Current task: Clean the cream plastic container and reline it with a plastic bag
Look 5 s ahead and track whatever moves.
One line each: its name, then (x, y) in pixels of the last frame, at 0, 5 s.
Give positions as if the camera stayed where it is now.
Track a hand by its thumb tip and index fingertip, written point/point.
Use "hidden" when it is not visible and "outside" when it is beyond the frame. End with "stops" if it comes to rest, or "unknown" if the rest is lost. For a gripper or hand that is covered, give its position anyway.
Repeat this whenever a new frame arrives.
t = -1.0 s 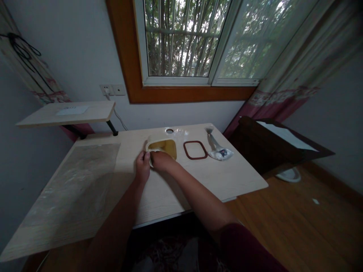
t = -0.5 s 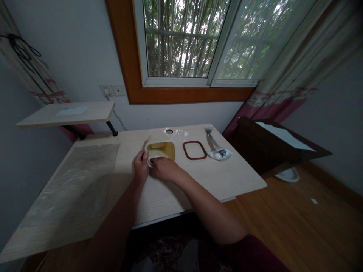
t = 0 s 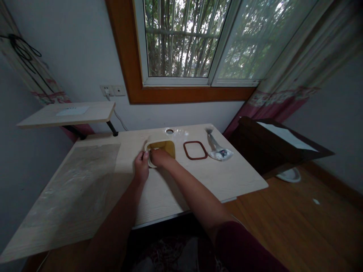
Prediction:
cream plastic container: (162, 153) (149, 149)
left hand: (146, 152)/(149, 156) (133, 149)/(140, 146)
right hand: (151, 156)/(152, 156) (173, 159)/(172, 157)

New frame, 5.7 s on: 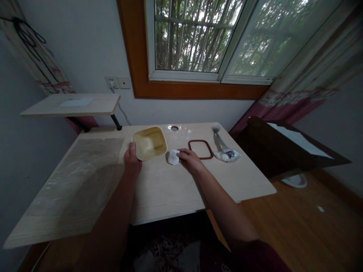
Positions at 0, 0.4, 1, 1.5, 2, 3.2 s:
left hand: (133, 143)/(140, 140) (133, 142)/(140, 141) (134, 142)/(140, 143) (141, 143)/(142, 148) (138, 142)/(140, 147) (138, 142)/(139, 145)
right hand: (178, 154)/(177, 152) (176, 155)/(175, 152) (177, 154)/(175, 148) (165, 160)/(169, 140) (167, 167)/(170, 146) (178, 160)/(175, 158)

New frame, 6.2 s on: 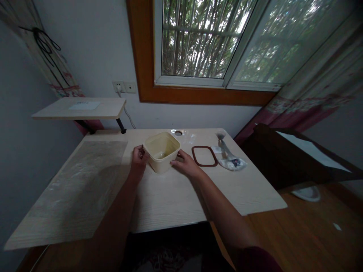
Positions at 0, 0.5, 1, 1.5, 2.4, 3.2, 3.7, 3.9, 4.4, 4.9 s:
clear plastic bag: (84, 176) (84, 176) (84, 176) (84, 176) (85, 179) (88, 180) (87, 179) (87, 180) (88, 182) (95, 188)
left hand: (149, 152)/(145, 147) (161, 162)/(149, 146) (161, 163)/(152, 146) (160, 163)/(152, 147) (114, 163)/(109, 155) (116, 176)/(113, 166) (119, 158)/(117, 157) (118, 156)/(117, 157) (124, 163)/(125, 165) (129, 164)/(133, 161)
right hand: (172, 163)/(171, 149) (178, 156)/(177, 149) unknown

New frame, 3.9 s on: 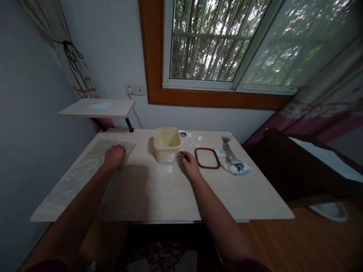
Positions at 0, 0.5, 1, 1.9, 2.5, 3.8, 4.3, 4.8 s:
clear plastic bag: (97, 169) (98, 171) (103, 176) (106, 178) (111, 183) (116, 182) stops
left hand: (125, 151)/(124, 152) (129, 159)/(130, 160) (134, 159)/(138, 157) (136, 154)/(136, 154) (139, 162)/(142, 161) (139, 171)/(143, 169) (131, 172)/(134, 170) (144, 173)/(145, 165)
right hand: (182, 158)/(180, 153) (183, 158)/(180, 152) (182, 158)/(180, 152) (183, 158)/(179, 153) (180, 161)/(177, 160) (157, 177)/(154, 176) (158, 175)/(157, 174) (154, 173)/(151, 173)

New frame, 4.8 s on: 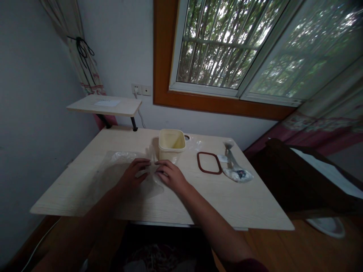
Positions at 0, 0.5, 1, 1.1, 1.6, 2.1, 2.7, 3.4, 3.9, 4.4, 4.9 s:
clear plastic bag: (125, 180) (119, 182) (139, 176) (150, 171) (162, 158) (173, 140) (188, 129) (172, 135) (170, 134) (167, 131) (169, 133)
left hand: (147, 173)/(149, 165) (147, 171)/(141, 158) (147, 182)/(141, 154) (147, 179)/(142, 154) (140, 168)/(141, 166) (135, 135)/(137, 131) (166, 139)/(168, 132) (161, 136)/(162, 127) (165, 127)/(163, 117) (156, 123)/(156, 116) (161, 125)/(163, 125)
right hand: (157, 174)/(155, 173) (151, 171)/(148, 165) (161, 162)/(156, 161) (165, 159)/(161, 158) (181, 156)/(177, 156) (206, 152)/(207, 150) (216, 125)/(219, 123) (181, 125)/(179, 124) (174, 120)/(175, 120) (173, 131)/(169, 131) (178, 131)/(174, 129)

